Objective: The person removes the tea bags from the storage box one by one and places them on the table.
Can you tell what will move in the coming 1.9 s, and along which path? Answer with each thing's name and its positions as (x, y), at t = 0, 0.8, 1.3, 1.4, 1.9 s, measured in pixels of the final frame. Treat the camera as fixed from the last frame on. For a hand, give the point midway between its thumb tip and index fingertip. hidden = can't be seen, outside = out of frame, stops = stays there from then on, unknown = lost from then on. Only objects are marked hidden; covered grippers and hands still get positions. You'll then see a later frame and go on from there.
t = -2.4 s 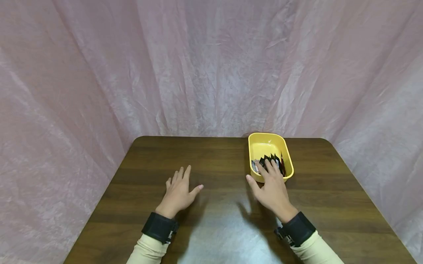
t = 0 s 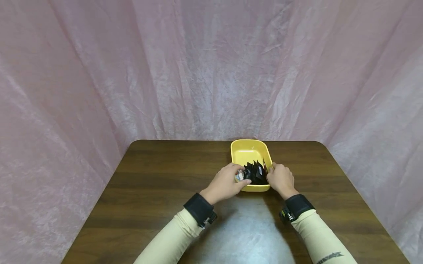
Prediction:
black tea bag packet: hidden (263, 166) (262, 163) (260, 161) (226, 144)
left hand: (245, 174) (260, 172) (255, 169) (253, 167) (221, 149)

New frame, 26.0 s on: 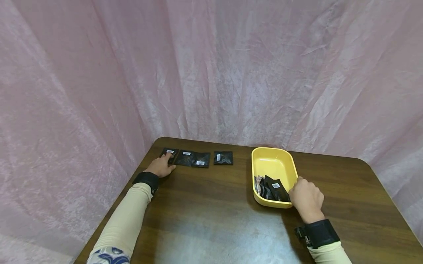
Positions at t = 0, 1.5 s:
left hand: (173, 160) (203, 154)

